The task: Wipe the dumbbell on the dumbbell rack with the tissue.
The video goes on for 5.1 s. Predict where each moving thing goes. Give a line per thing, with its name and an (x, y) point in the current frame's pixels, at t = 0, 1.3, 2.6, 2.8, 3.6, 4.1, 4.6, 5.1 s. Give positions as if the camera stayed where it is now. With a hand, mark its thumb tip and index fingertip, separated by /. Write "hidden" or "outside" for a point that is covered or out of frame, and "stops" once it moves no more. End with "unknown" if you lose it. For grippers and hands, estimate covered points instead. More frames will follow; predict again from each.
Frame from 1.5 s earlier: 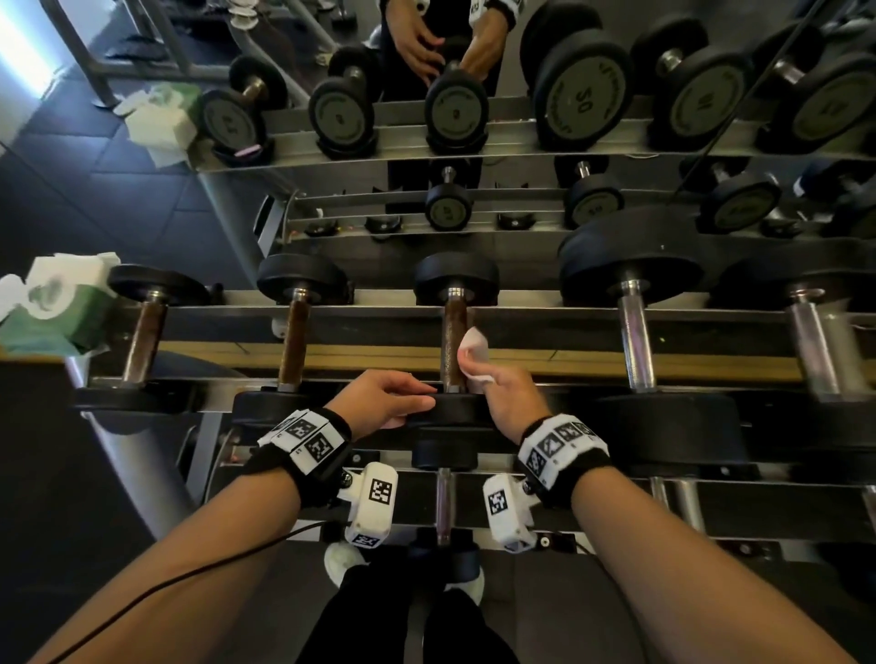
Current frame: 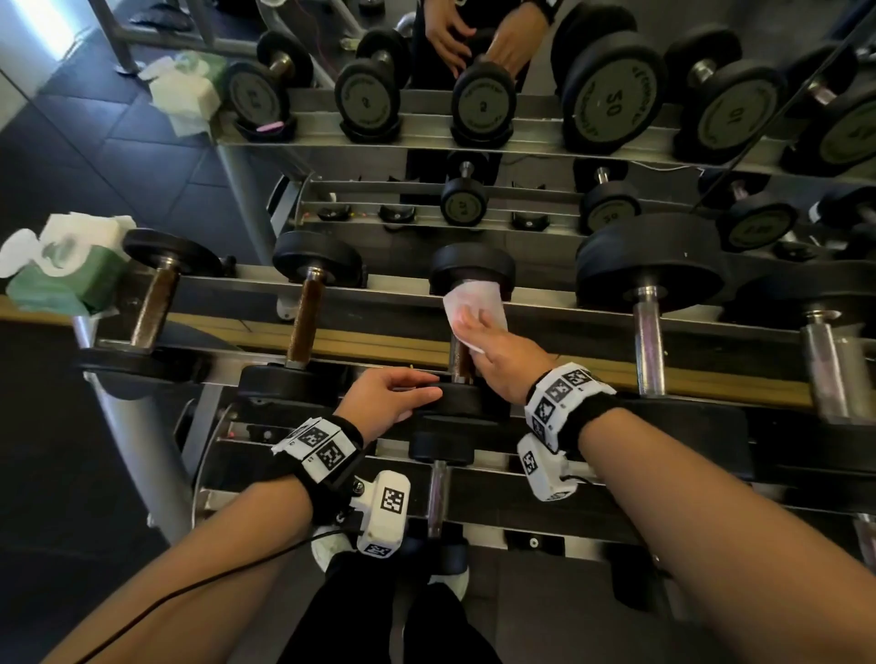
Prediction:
white tissue: (475, 308) (498, 342) (486, 334) (496, 367) (495, 322) (477, 355) (489, 325) (493, 365)
left hand: (435, 394)/(439, 378) (437, 394)/(429, 381) (436, 395)/(429, 379) (435, 395)/(430, 379) (434, 396)/(429, 381) (435, 395)/(429, 379) (433, 395)/(427, 381) (430, 408)/(421, 388)
right hand: (470, 350)/(450, 323) (524, 336)/(503, 340) (480, 317)/(463, 300) (485, 346)/(470, 344) (503, 332)/(479, 317) (489, 364)/(463, 366) (479, 334)/(468, 322) (503, 347)/(476, 350)

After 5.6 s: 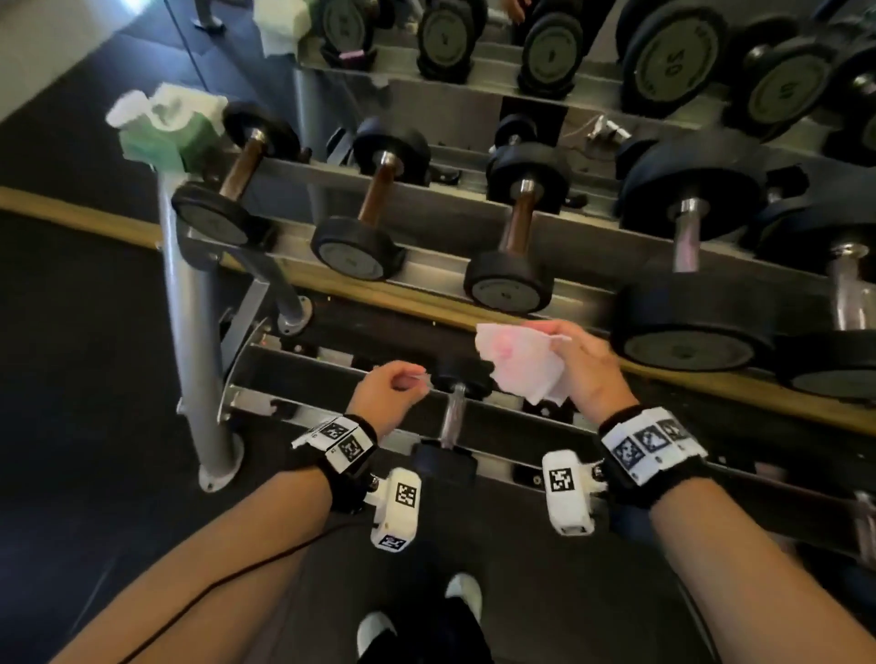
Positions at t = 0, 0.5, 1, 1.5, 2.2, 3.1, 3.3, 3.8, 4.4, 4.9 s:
white tissue: (520, 360) (498, 419) (465, 417) (480, 414) (447, 414) (445, 421) (445, 432) (453, 426) (452, 429) (448, 432)
left hand: (425, 393)/(424, 378) (436, 453)/(427, 433) (437, 458)/(429, 436) stops
right hand: (551, 341)/(525, 335) (504, 418)/(496, 406) (460, 420)/(451, 412) (481, 406)/(474, 401) (466, 429)/(444, 421) (445, 434)/(435, 416) (448, 455)/(435, 443) (460, 442)/(440, 436) (447, 459)/(438, 443) (458, 439)/(443, 435)

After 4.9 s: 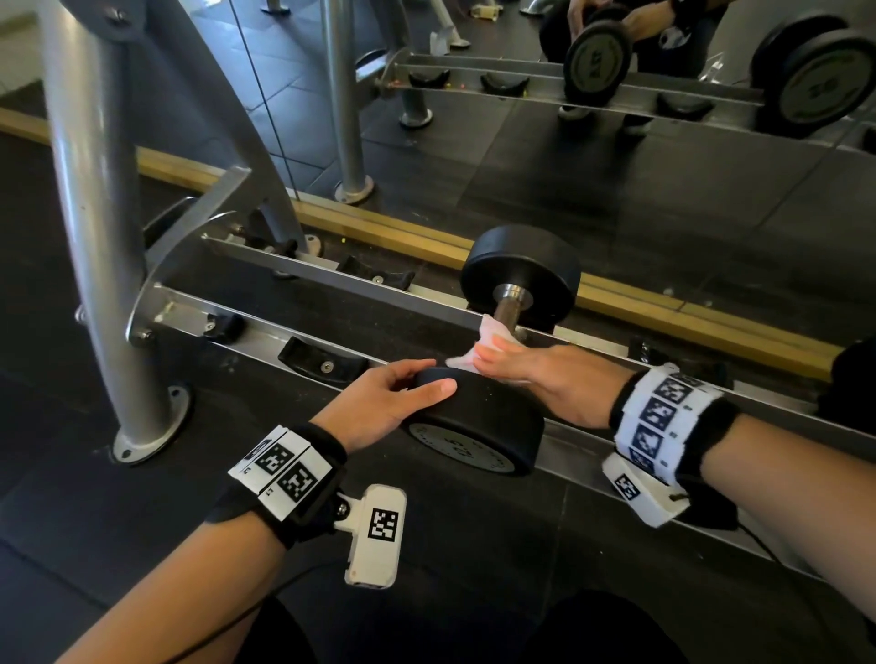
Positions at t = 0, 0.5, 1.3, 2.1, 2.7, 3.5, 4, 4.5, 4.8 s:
white tissue: (486, 344) (488, 343) (539, 352) (536, 376) (546, 355) (520, 359) (527, 327) (537, 346) (510, 329)
left hand: (451, 391)/(442, 363) (449, 390)/(434, 359) (458, 387)/(438, 362) (446, 389)/(443, 370) (450, 390)/(446, 374) (447, 390)/(445, 372) (446, 390)/(445, 373) (456, 388)/(443, 364) (454, 328)/(457, 281)
right hand: (506, 345)/(474, 362) (487, 347)/(475, 359) (547, 326)/(531, 308) (543, 375)/(513, 335) (563, 374)/(536, 326) (528, 388)/(509, 323) (523, 322)/(500, 311) (540, 351)/(514, 316) (496, 295)/(497, 297)

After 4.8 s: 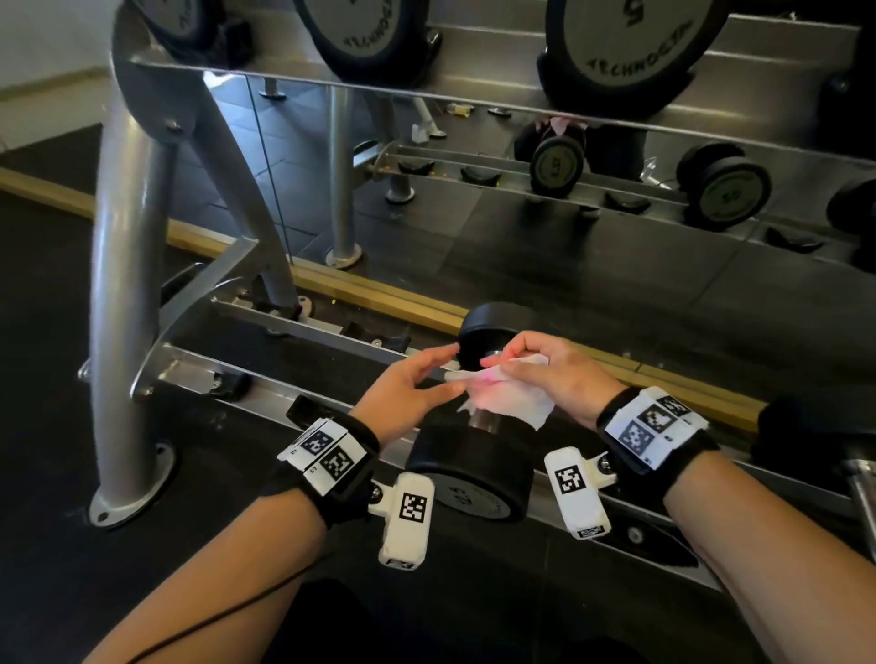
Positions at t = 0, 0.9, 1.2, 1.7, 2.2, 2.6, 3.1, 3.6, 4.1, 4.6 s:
white tissue: (506, 392) (393, 395) (441, 387) (463, 407) (465, 397) (446, 402) (456, 405) (458, 405) (596, 415) (862, 502)
left hand: (460, 390)/(461, 350) (383, 375)/(385, 375) (450, 370)/(464, 379) (462, 404)/(485, 403) (473, 388)/(495, 390) (452, 385)/(473, 381) (439, 413)/(476, 395) (449, 411)/(485, 399) (597, 394)/(609, 385) (849, 485)/outside
right hand: (496, 364)/(497, 365) (479, 410)/(466, 381) (495, 434)/(477, 412) (503, 448)/(486, 428) (511, 456)/(496, 433) (510, 455)/(493, 433) (510, 454)/(493, 435) (508, 450)/(491, 433) (727, 476)/(703, 453) outside

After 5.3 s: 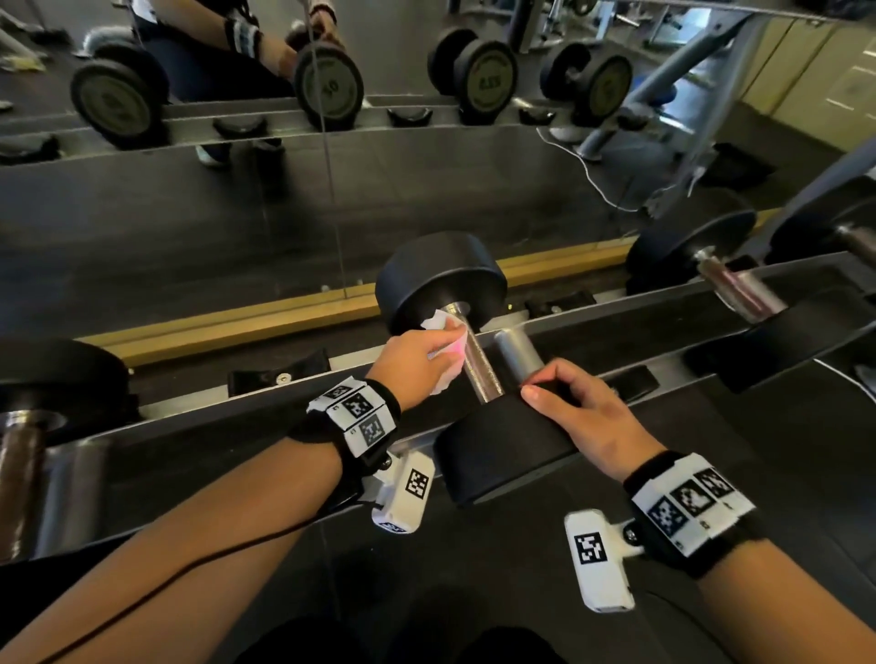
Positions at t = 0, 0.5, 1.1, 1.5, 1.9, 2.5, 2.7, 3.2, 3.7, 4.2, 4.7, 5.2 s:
white tissue: (446, 348) (432, 360) (450, 353) (422, 398) (408, 388) (436, 375) (447, 379) (445, 375) (452, 399) (435, 315) (479, 345) (480, 373)
left hand: (446, 352)/(462, 328) (419, 328)/(443, 313) (453, 382)/(478, 360) (414, 360)/(435, 357) (416, 362)/(416, 359) (425, 366)/(431, 345) (438, 366)/(452, 347) (446, 352)/(465, 337) (464, 388)/(486, 390) (430, 316)/(449, 290) (473, 379)/(500, 357) (462, 405)/(494, 400)
right hand: (527, 396)/(524, 398) (531, 395)/(523, 393) (527, 390)/(525, 395) (529, 388)/(528, 396) (529, 390)/(528, 397) (528, 390)/(523, 391) (529, 390)/(524, 393) (530, 392)/(526, 394) (529, 390)/(526, 397) (526, 390)/(527, 394) (538, 392)/(532, 373) (540, 394)/(533, 381)

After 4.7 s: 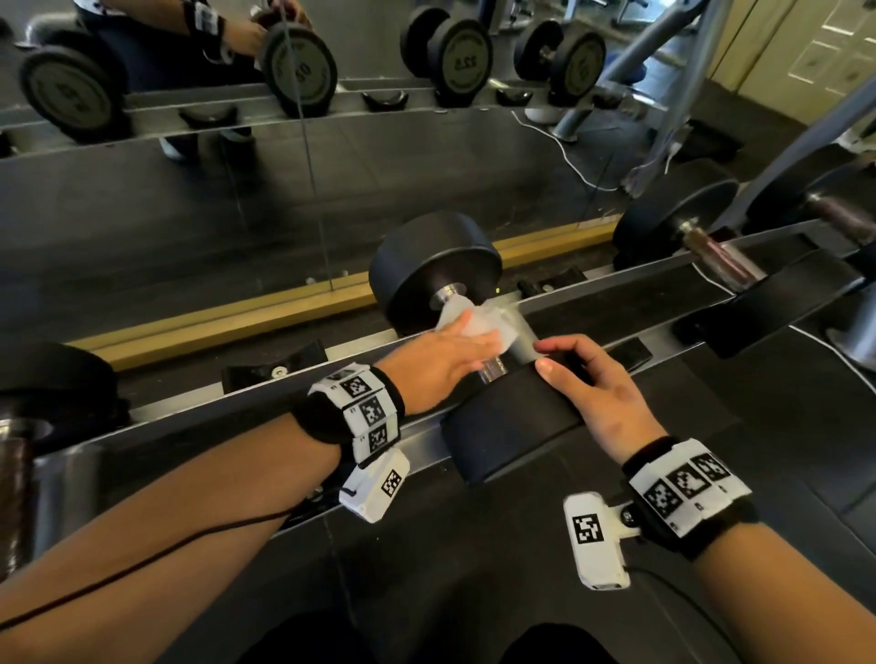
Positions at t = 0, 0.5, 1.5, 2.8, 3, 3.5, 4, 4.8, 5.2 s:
white tissue: (479, 324) (483, 352) (483, 360) (461, 390) (447, 380) (475, 353) (546, 325) (519, 342) (500, 332)
left hand: (476, 359)/(501, 336) (467, 386)/(498, 379) (473, 386)/(511, 374) (456, 386)/(488, 364) (435, 350)/(458, 319) (476, 314)/(477, 263) (525, 384)/(499, 335) (508, 382)/(511, 359) (511, 381)/(514, 359)
right hand: (545, 366)/(536, 348) (547, 368)/(537, 356) (546, 366)/(539, 361) (541, 364)/(539, 362) (540, 365)/(538, 363) (497, 340)/(510, 334) (532, 301)/(516, 304) (518, 349)/(497, 357) (510, 342)/(484, 339)

